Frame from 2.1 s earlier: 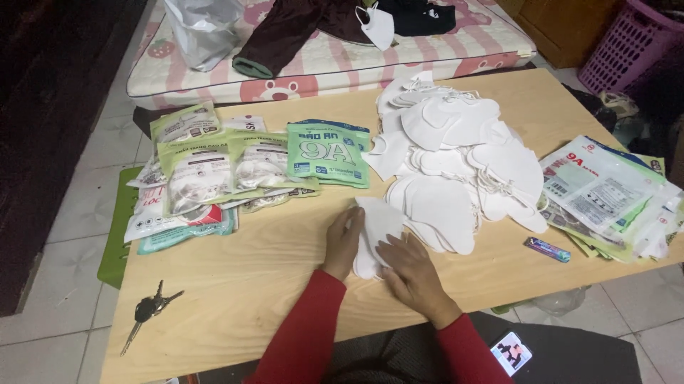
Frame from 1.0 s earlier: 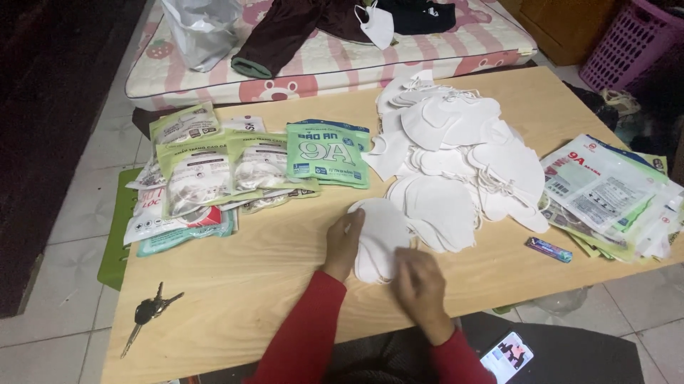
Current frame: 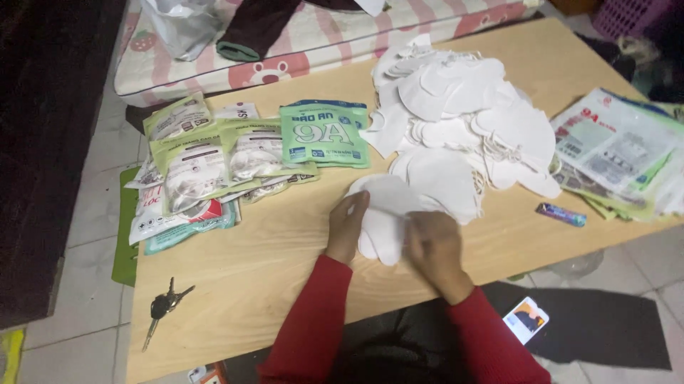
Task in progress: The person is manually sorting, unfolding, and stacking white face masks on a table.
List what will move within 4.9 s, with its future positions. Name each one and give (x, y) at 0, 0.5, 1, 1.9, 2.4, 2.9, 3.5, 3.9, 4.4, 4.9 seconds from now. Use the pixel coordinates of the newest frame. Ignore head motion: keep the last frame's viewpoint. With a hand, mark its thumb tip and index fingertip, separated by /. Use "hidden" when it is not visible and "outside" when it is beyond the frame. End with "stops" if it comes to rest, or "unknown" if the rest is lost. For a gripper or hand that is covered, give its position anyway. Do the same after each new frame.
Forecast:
stack of white face masks: (376, 226) (384, 214) stops
white face mask: (444, 183) (446, 173) (438, 177) (402, 204) hidden hidden hidden hidden hidden hidden
white face mask: hidden hidden hidden (457, 174) (445, 170) (456, 170) (388, 210) hidden hidden hidden
white face mask: hidden hidden hidden hidden hidden hidden (459, 172) (450, 171) (444, 173) (389, 210)
right hand: (409, 223)/(407, 217) (449, 206)/(455, 194) (447, 207)/(444, 201) (407, 218)/(407, 211) (447, 204)/(450, 188) (456, 199)/(456, 191) (433, 207)/(433, 199) (456, 201)/(454, 199) (450, 201)/(447, 199) (431, 208)/(430, 200)

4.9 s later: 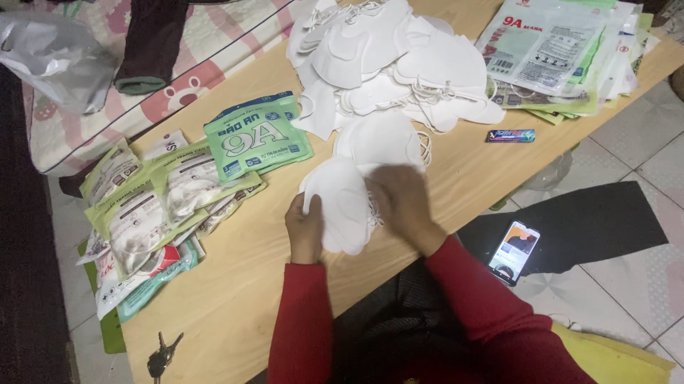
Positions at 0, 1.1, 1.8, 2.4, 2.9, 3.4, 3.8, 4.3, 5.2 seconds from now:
stack of white face masks: (339, 205) (339, 206) (339, 208) (340, 203) (339, 202) (332, 216) (324, 205) (334, 207) (349, 208)
white face mask: hidden (383, 142) (378, 153) (340, 200) hidden hidden hidden hidden hidden
white face mask: hidden hidden hidden (379, 141) (388, 140) (357, 184) (355, 187) (355, 192) (359, 197)
left hand: (315, 197)/(316, 190) (314, 199)/(313, 191) (314, 193)/(315, 188) (312, 195)/(310, 191) (315, 196)/(309, 190) (310, 191)/(318, 191) (303, 193)/(301, 186) (319, 196)/(317, 189) (296, 186)/(323, 189)
right hand: (373, 187)/(371, 178) (376, 186)/(375, 176) (390, 180)/(389, 178) (393, 174)/(389, 165) (403, 159)/(402, 154) (350, 222)/(346, 218) (351, 230)/(348, 225) (351, 227)/(355, 215) (388, 175)/(395, 171)

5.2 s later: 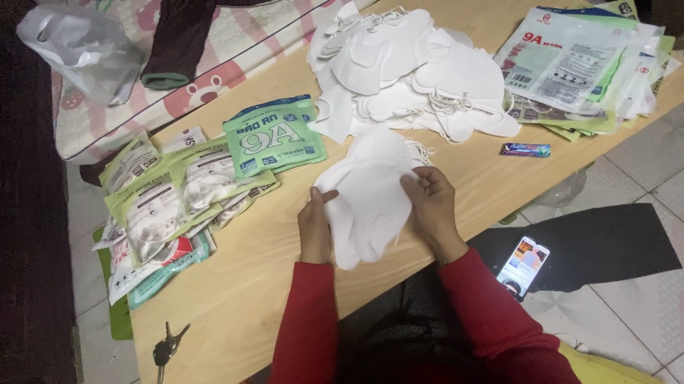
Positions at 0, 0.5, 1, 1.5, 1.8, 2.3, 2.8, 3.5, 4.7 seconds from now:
stack of white face masks: (363, 208) (351, 208) (337, 196) (343, 202) (342, 197) (337, 201) (337, 199) (344, 208) (344, 201)
white face mask: hidden (387, 150) (383, 148) (383, 149) (346, 182) (337, 193) hidden hidden hidden
white face mask: hidden hidden hidden hidden (399, 148) (385, 153) (384, 137) (336, 177) (344, 194)
left hand: (314, 183)/(338, 189) (303, 187)/(326, 186) (311, 186)/(312, 189) (326, 190)/(320, 181) (319, 192)/(320, 189) (311, 200)/(309, 200) (309, 196)/(304, 194) (334, 199)/(328, 183) (331, 199)/(292, 179)
right hand: (404, 177)/(411, 174) (371, 178)/(374, 174) (394, 167)/(399, 151) (397, 164)/(398, 162) (367, 190)/(368, 191) (396, 173)/(398, 169) (408, 158)/(412, 157) (365, 191)/(364, 187) (392, 186)/(395, 174)

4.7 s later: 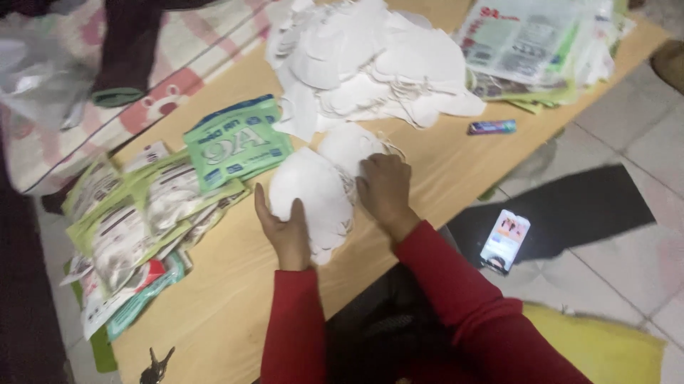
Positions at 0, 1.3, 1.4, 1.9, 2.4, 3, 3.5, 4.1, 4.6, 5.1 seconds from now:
stack of white face masks: (312, 203) (313, 199) (313, 200) (314, 202) (312, 200) (318, 200) (310, 204) (312, 216) (322, 237) (309, 217)
white face mask: hidden (360, 142) (360, 142) (342, 156) (312, 197) hidden hidden hidden hidden hidden
white face mask: hidden hidden hidden hidden (354, 145) (361, 133) (321, 179) (328, 182) (318, 174) (305, 187)
left hand: (298, 202)/(254, 187) (285, 197)/(282, 192) (290, 196)/(288, 192) (298, 200)/(286, 187) (277, 200)/(281, 197) (297, 200)/(291, 189) (285, 200)/(289, 192) (257, 197)/(290, 182) (256, 195)/(284, 184) (248, 201)/(281, 180)
right hand: (360, 180)/(362, 167) (363, 178)/(362, 160) (363, 177)/(363, 168) (352, 174)/(351, 168) (357, 173)/(358, 158) (374, 161)/(371, 164) (326, 219)/(327, 219) (335, 225)/(338, 226) (356, 225)/(355, 225) (324, 216)/(325, 217)

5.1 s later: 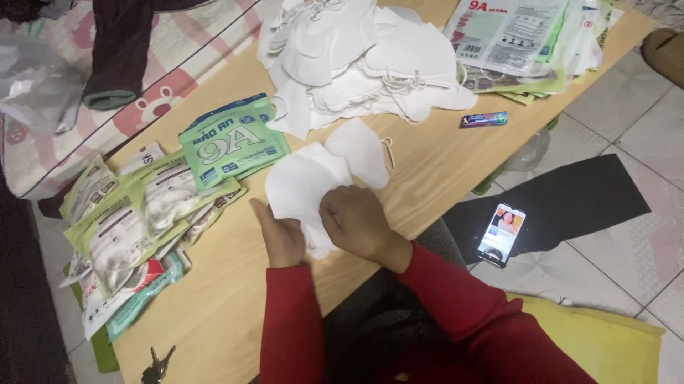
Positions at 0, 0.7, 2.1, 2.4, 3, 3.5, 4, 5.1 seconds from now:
stack of white face masks: (310, 213) (314, 200) (263, 192) (313, 202) (312, 202) (315, 202) stops
white face mask: hidden hidden hidden (372, 135) (353, 166) (315, 200) hidden hidden
left hand: (249, 199)/(281, 178) (290, 194)/(280, 188) (237, 199)/(240, 200) (299, 196)/(274, 184) (292, 192)/(297, 185) (294, 198)/(293, 187) stops
right hand: (324, 211)/(325, 212) (372, 168)/(374, 161) (351, 184)/(351, 157) (369, 165)/(378, 143) (362, 178)/(358, 171) (346, 192)/(344, 178) (384, 179)/(383, 173) (381, 175)/(382, 169)

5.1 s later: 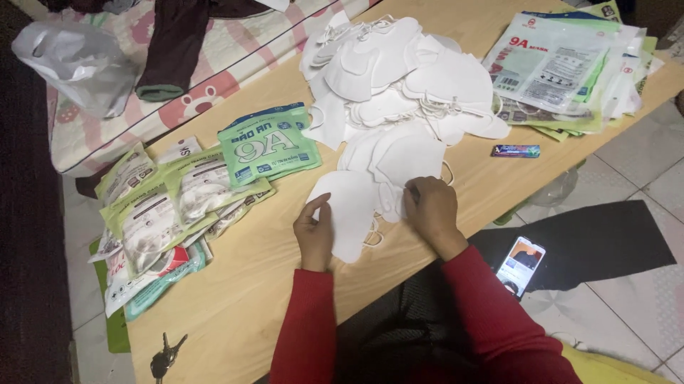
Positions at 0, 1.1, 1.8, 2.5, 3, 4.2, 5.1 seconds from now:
white face mask: hidden (405, 151) (410, 152) (355, 205) hidden hidden hidden
white face mask: hidden hidden hidden (406, 158) (367, 173) (340, 203) hidden
left hand: (325, 205)/(327, 193) (323, 205)/(324, 194) (321, 198)/(324, 193) (328, 205)/(316, 186) (315, 192)/(328, 186) (322, 198)/(313, 190) (304, 193)/(314, 189)
right hand: (408, 192)/(409, 187) (415, 174)/(413, 163) (423, 179)/(420, 163) (416, 192)/(419, 171) (384, 201)/(383, 192) (349, 245)/(343, 233) (370, 216)/(366, 210)

